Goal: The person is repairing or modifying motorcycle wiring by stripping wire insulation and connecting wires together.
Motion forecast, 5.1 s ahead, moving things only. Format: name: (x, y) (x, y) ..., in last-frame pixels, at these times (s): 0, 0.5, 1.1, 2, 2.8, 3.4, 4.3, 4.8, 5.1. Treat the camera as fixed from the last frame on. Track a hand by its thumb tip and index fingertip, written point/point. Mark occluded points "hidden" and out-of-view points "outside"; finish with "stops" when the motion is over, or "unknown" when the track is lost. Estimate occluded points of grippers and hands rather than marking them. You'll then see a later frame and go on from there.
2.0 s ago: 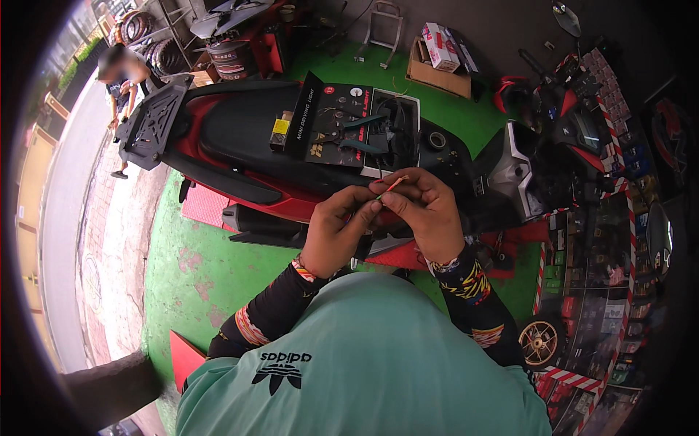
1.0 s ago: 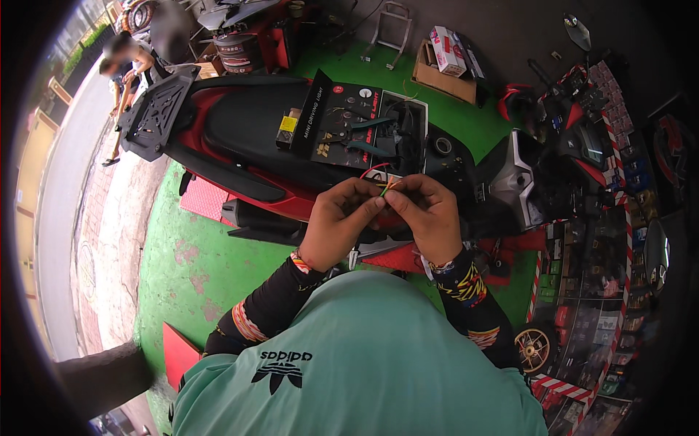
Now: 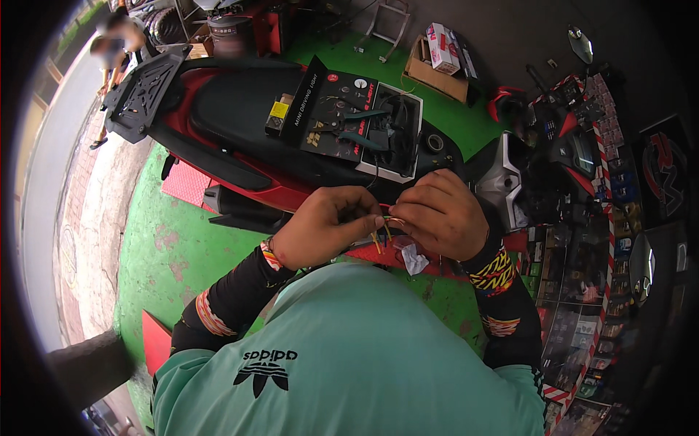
multicolored wiring harness: (381, 227) (377, 205) (376, 220) (378, 214) (377, 205) (375, 205) (376, 220) (375, 213) (376, 213)
right hand: (399, 224)/(400, 212) (397, 207)/(391, 221) (399, 231)/(398, 212) (405, 230)/(401, 213) (405, 221)/(403, 203) (398, 221)/(403, 239) (395, 236)/(393, 219) (389, 235)/(390, 221) (388, 235)/(390, 218)

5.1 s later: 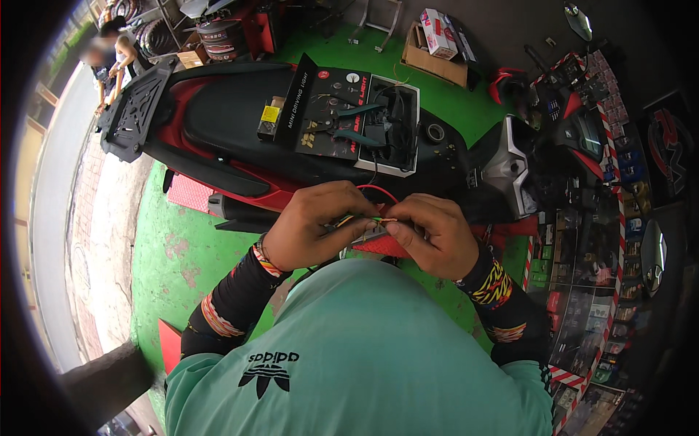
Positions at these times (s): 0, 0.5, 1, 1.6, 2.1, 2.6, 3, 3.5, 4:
multicolored wiring harness: (375, 215) (367, 196) (375, 222) (357, 198) (369, 212) (377, 225) (357, 204) (371, 226) (358, 203)
left hand: (368, 228)/(370, 216) (371, 233)/(376, 220) (373, 232)/(374, 222) (370, 236)/(369, 226) (369, 237)/(370, 230) (373, 242)/(376, 233) (357, 233)/(367, 228) (362, 235)/(366, 231) (361, 240)/(368, 228)
right hand: (388, 237)/(390, 218) (394, 215)/(389, 233) (397, 232)/(397, 218) (387, 228)/(388, 227) (394, 236)/(392, 232) (398, 240)/(396, 230) (388, 224)/(381, 237) (390, 240)/(391, 222) (384, 230)/(379, 236)

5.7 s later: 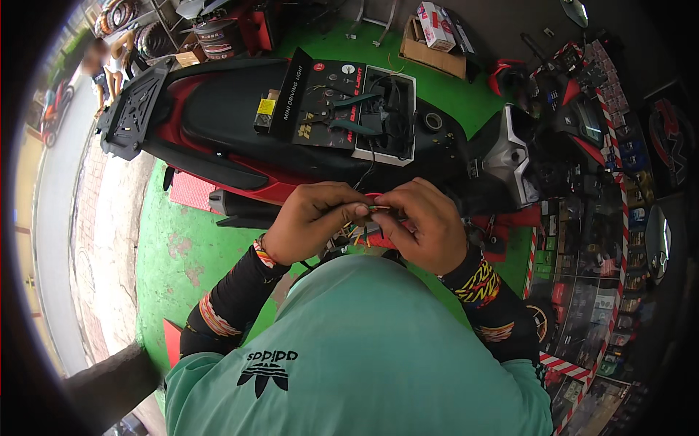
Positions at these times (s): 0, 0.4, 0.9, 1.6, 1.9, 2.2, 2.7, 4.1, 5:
multicolored wiring harness: (363, 221) (369, 197) (374, 201) (374, 198) (376, 200) (375, 204) (388, 202) (380, 201) (382, 204)
left hand: (362, 210)/(368, 206) (362, 211)/(366, 200) (357, 197)/(366, 192) (358, 195)/(363, 181) (360, 202)/(369, 187) (356, 199)/(367, 189) (363, 227)/(372, 213) (361, 205)/(382, 209) (361, 208)/(386, 200)
right hand: (381, 213)/(383, 201) (382, 200)/(386, 191) (413, 180)/(409, 173) (383, 224)/(398, 187) (385, 216)/(393, 190) (386, 214)/(386, 200) (412, 204)/(411, 195) (409, 217)/(419, 180) (407, 199)/(410, 182)

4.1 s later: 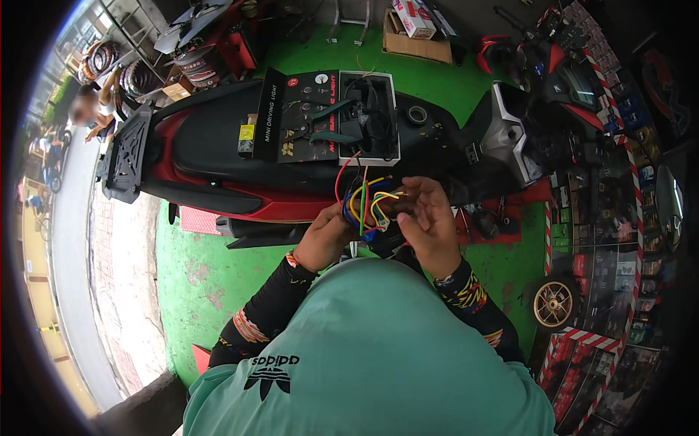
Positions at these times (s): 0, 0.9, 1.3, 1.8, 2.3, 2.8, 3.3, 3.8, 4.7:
multicolored wiring harness: (368, 207) (371, 209) (367, 210) (367, 207) (363, 204) (368, 231) (376, 198) (395, 185) (395, 194)
teal-handled wire stripper pliers: (321, 125) (321, 125) (321, 125) (321, 125) (321, 125) (311, 126) (478, 193) (437, 194) (435, 198)
left hand: (350, 214)/(373, 214) (350, 217)/(376, 205) (353, 218)/(373, 214) (348, 195)/(359, 188) (350, 209)/(349, 207) (358, 223)/(362, 218) (380, 196)/(384, 193) (402, 194)/(407, 191) (407, 199)/(409, 194)
right hand: (399, 219)/(404, 179) (395, 201)/(397, 183) (407, 201)/(393, 193) (393, 218)/(384, 205) (409, 159)/(392, 138) (323, 144)/(318, 106) (472, 217)/(446, 170) (456, 221)/(448, 179) (449, 220)/(448, 167)

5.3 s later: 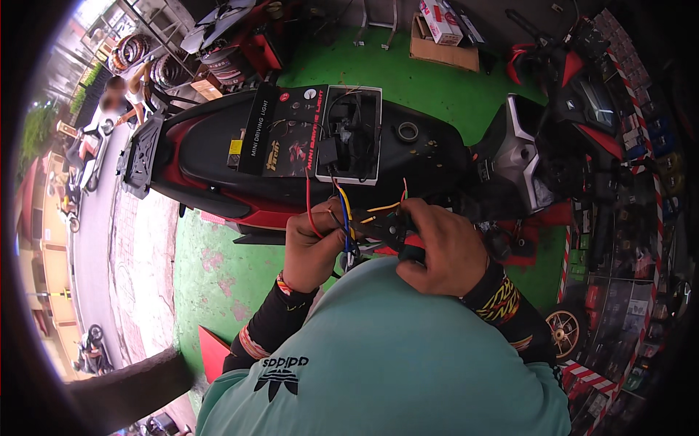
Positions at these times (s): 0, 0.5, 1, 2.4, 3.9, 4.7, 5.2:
multicolored wiring harness: (349, 221) (352, 223) (354, 230) (375, 222) (364, 216) (365, 212) (368, 211)
teal-handled wire stripper pliers: (391, 231) (391, 234) (393, 238) (427, 242) (468, 270) (409, 226) (410, 226)
left hand: (357, 230)/(361, 229) (359, 232)/(366, 229) (358, 240)/(366, 238) (387, 220)/(378, 223) (366, 204)/(374, 198) (373, 214)/(377, 204) (375, 215)/(381, 211)
right hand: (406, 258)/(407, 206) (406, 261)/(406, 205) (408, 260)/(411, 218) (421, 263)/(415, 229) (444, 269)/(450, 206) (415, 251)/(411, 201) (418, 248)/(410, 198)

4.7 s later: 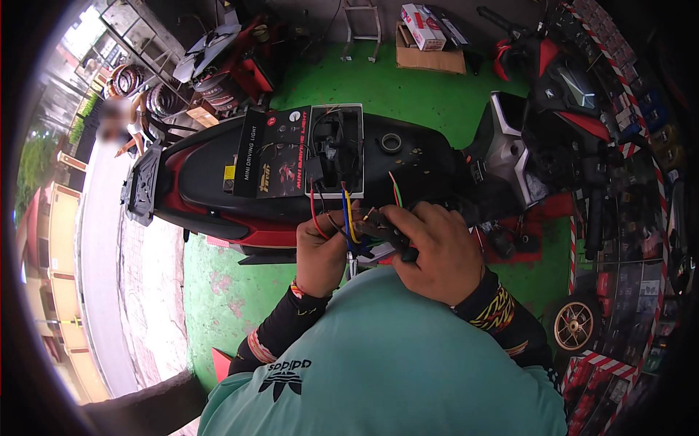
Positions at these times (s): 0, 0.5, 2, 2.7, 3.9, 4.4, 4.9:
multicolored wiring harness: (351, 223) (352, 223) (347, 221) (350, 224) (362, 238) (349, 236) (344, 241)
teal-handled wire stripper pliers: (388, 233) (389, 233) (438, 209) (429, 221) (413, 229) (393, 238) (379, 244)
left hand: (358, 225)/(362, 215) (359, 226)/(365, 222) (334, 203)/(341, 203) (336, 205)/(345, 196) (378, 232)/(378, 227) (360, 236)/(363, 231) (357, 243)/(358, 235)
right hand: (400, 257)/(390, 209) (403, 254)/(387, 206) (432, 231)/(436, 186) (412, 243)/(412, 193) (405, 243)/(387, 201) (403, 248)/(385, 213) (392, 253)/(376, 217)

